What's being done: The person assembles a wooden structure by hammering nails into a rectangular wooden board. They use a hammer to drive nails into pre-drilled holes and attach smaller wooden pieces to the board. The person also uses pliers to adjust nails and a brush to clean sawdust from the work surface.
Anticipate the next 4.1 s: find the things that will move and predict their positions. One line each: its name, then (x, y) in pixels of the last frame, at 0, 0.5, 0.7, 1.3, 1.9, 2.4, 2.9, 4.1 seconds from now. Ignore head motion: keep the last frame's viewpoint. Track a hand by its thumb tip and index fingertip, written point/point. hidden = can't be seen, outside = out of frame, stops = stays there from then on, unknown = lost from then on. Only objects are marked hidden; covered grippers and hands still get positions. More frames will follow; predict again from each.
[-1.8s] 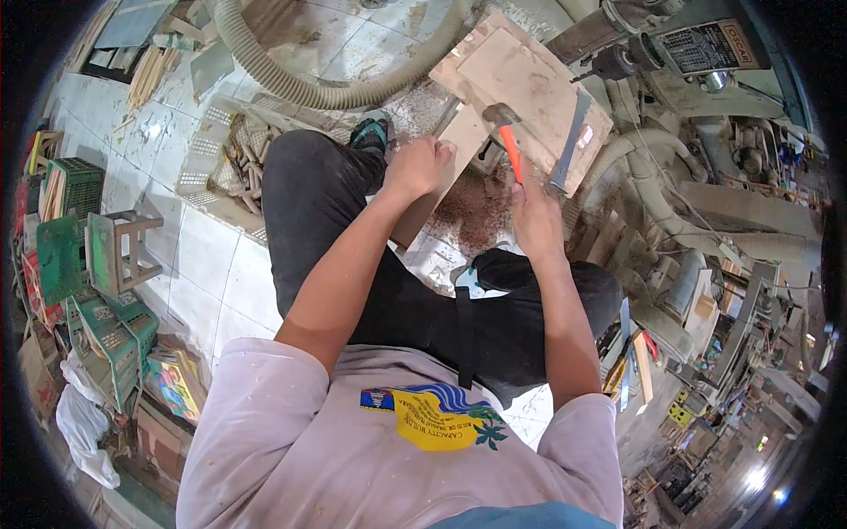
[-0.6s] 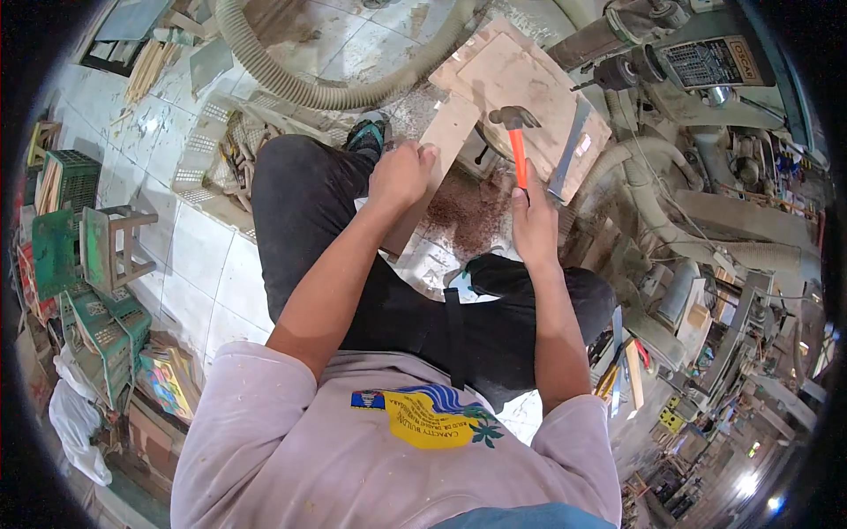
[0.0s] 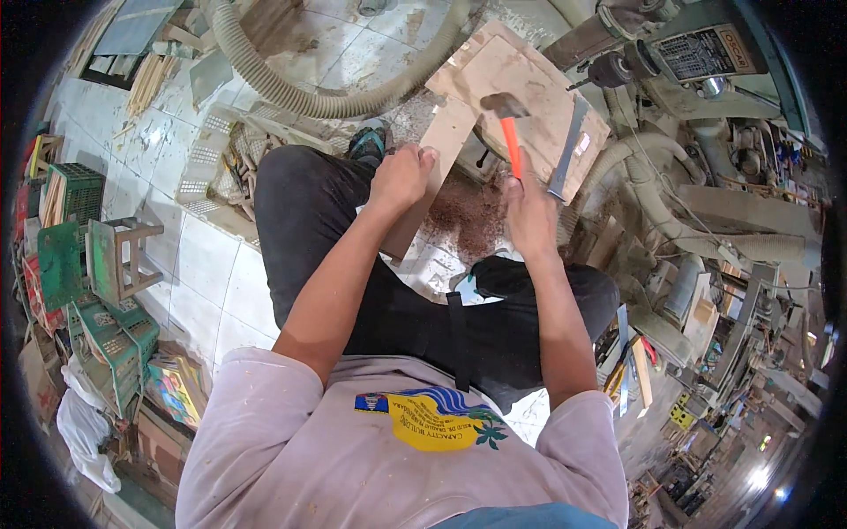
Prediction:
wooden board with attached strips: (431, 175) (433, 173) (432, 175) (442, 184) (437, 184) (435, 184) (435, 182) (442, 194)
left hand: (431, 153)/(415, 161) (438, 157)/(424, 161) (439, 155)/(430, 159) (464, 144)/(464, 145) (467, 137)/(466, 141) (464, 138)/(459, 140) (462, 137)/(459, 140) (481, 152)/(478, 156)

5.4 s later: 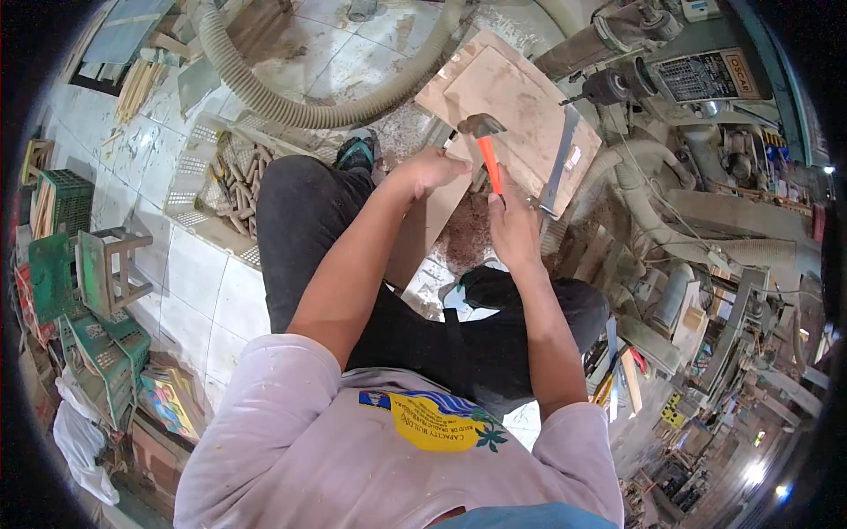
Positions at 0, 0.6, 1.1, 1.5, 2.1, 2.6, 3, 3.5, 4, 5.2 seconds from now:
orange-handled claw hammer: (494, 175) (517, 167) (503, 168) (493, 172) (507, 165) (488, 170) (506, 170) (571, 187) (608, 217) (573, 221)
wooden board with attached strips: (430, 212) (434, 208) (434, 208) (432, 210) (434, 210) (428, 211) (433, 212) (506, 185) (552, 213) (474, 194)
left hand: (474, 168)/(449, 164) (471, 168)/(448, 166) (471, 168)/(453, 173) (471, 169)/(449, 172) (472, 170)/(457, 178) (467, 168)/(450, 171) (469, 175)/(452, 173) (506, 209)/(505, 145) (538, 238)/(554, 171) (415, 97)/(394, 60)
right hand: (497, 196)/(507, 167) (510, 189)/(525, 156) (502, 193)/(513, 161) (501, 193)/(510, 161) (507, 193)/(516, 159) (496, 193)/(503, 158) (502, 191)/(514, 167) (551, 193)/(549, 177) (587, 224)/(586, 198) (537, 256)/(548, 214)

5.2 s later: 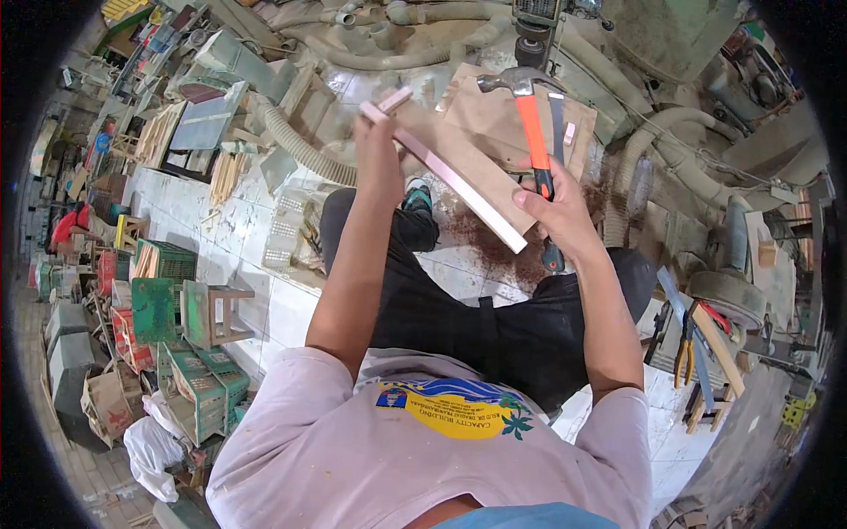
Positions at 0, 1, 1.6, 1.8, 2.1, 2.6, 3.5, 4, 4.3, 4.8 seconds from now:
orange-handled claw hammer: (540, 161) (540, 167) (510, 193) (517, 188) (515, 188) (504, 191) (500, 184) (506, 178) (504, 183) (514, 179)
left hand: (392, 120)/(376, 104) (455, 171)/(441, 174) stops
right hand: (516, 198)/(522, 167) (534, 177)/(535, 182) (508, 205)/(519, 202) (510, 200)/(521, 200) (509, 200)/(519, 199) (504, 204)/(516, 204) (502, 197)/(515, 198) (502, 192)/(515, 193) stops

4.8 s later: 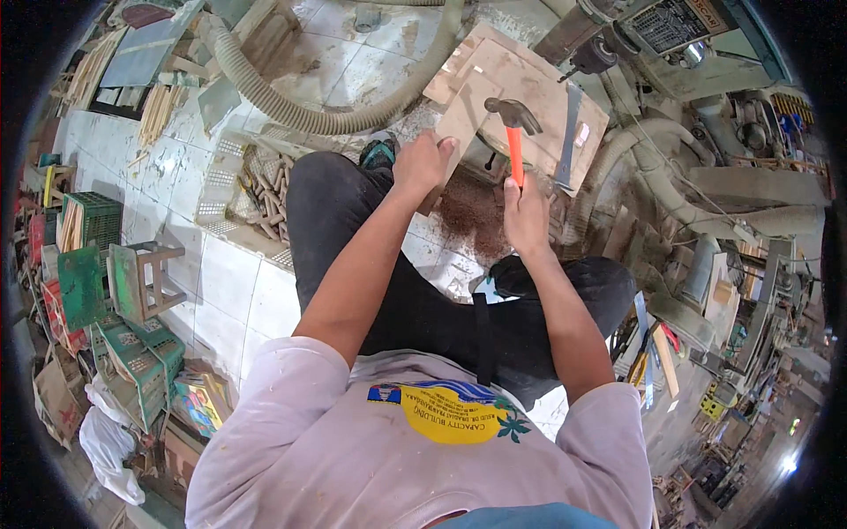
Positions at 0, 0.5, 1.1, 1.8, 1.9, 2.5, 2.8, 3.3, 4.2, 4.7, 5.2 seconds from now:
orange-handled claw hammer: (516, 168) (499, 166) (511, 160) (524, 128) (523, 125) (555, 145) stops
wooden board with attached strips: (458, 134) (456, 137) (458, 133) (449, 121) (433, 116) (433, 133) (536, 199) (534, 214) (503, 261) (541, 274) (505, 226)
yellow-handled pliers: (641, 362) (641, 362) (641, 362) (641, 362) (641, 362) (641, 362) (640, 352) (582, 321) (590, 283) (600, 286) (669, 355)
left hand: (453, 142)/(431, 143) (454, 140)/(430, 143) (453, 142)/(433, 144) (445, 140)/(418, 140) (440, 135)/(409, 131) (408, 115)/(434, 122) (495, 154)/(544, 187) (512, 226)/(528, 193) (472, 227)/(489, 207) (483, 279)/(492, 248) (454, 243)/(473, 220)
right hand: (507, 180)/(517, 180) (498, 181)/(508, 182) (502, 169)/(512, 171) (517, 158)/(526, 143) (516, 151)/(521, 138) (673, 317)/(682, 315) (633, 356)/(643, 354) (589, 318)/(570, 282) (577, 256)/(571, 237) (591, 264)/(583, 245) (661, 352)/(673, 348)

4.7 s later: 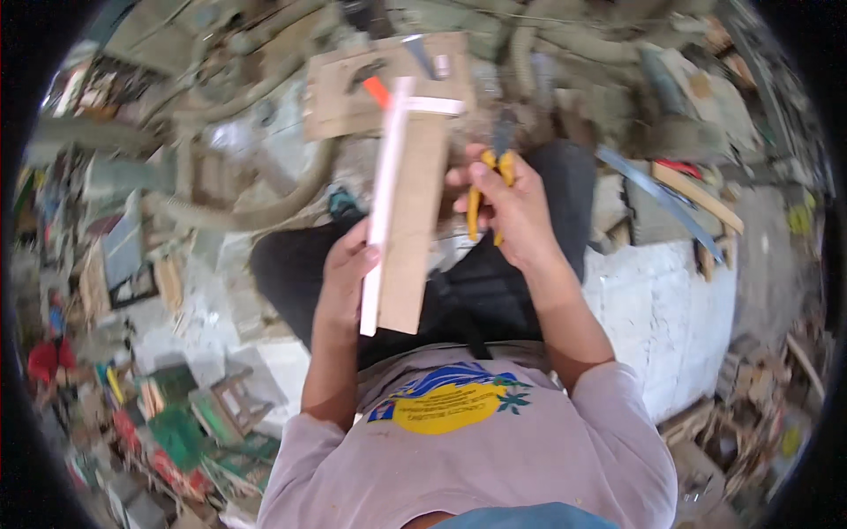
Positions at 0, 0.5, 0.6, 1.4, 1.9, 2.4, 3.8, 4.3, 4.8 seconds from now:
orange-handled claw hammer: (381, 97) (381, 97) (381, 97) (379, 105) (646, 163) (692, 203) (703, 207) (570, 209) (540, 222)
wooden board with attached strips: (408, 209) (390, 194) (388, 188) (288, 217) (295, 203) (335, 155) (342, 115) stops
yellow-handled pliers: (494, 175) (696, 189) (692, 184) (689, 208) stops
flat metal pry bar: (422, 58) (422, 58) (422, 58) (422, 58) (422, 58) (422, 58) (489, 125) (490, 113) (482, 118)
left hand: (376, 249)/(397, 218) (376, 235)/(384, 207) (376, 231)/(385, 204) (278, 232)/(297, 213) (281, 226)/(310, 200) (347, 175)/(337, 170) (522, 169)/(535, 164) (521, 147)/(527, 140) (515, 151)/(515, 149)
right hand: (480, 162)/(471, 153) (689, 193)/(699, 180) (687, 193)/(697, 179) (389, 126)/(395, 115) (633, 185)/(640, 170) (692, 208)/(701, 206) (681, 239)/(710, 213) (551, 214)/(549, 210) (520, 222)/(518, 218)

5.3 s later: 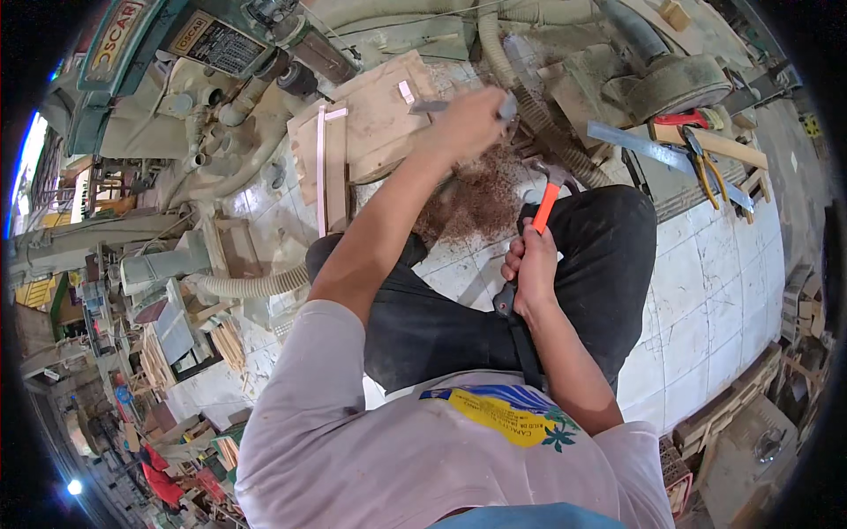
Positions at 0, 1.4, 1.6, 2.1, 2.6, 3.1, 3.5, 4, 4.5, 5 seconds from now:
orange-handled claw hammer: (537, 229) (530, 232) (532, 231) (541, 232) (524, 237) (532, 230) (505, 230) (514, 131) (512, 81) (534, 125)
flat metal pry bar: (459, 107) (461, 130) (423, 72) (458, 137) (454, 136) (515, 138) (455, 203) (490, 152) (447, 57) (400, 53)
left hand: (501, 124)/(499, 115) (496, 151)/(495, 144) (464, 95)/(459, 94) (495, 171)/(496, 167) (484, 159)/(485, 150) (514, 144)/(499, 139) (461, 146)/(467, 163) (451, 140)/(447, 146) (438, 84)/(438, 80) (399, 61)/(401, 71)
right hand: (528, 227)/(525, 224) (519, 232)/(517, 238) (523, 228)/(517, 230) (531, 227)/(527, 234) (515, 234)/(514, 241) (519, 227)/(515, 233) (474, 237)/(495, 225) (493, 159)/(501, 137) (509, 75)/(501, 86) (522, 127)/(525, 134)

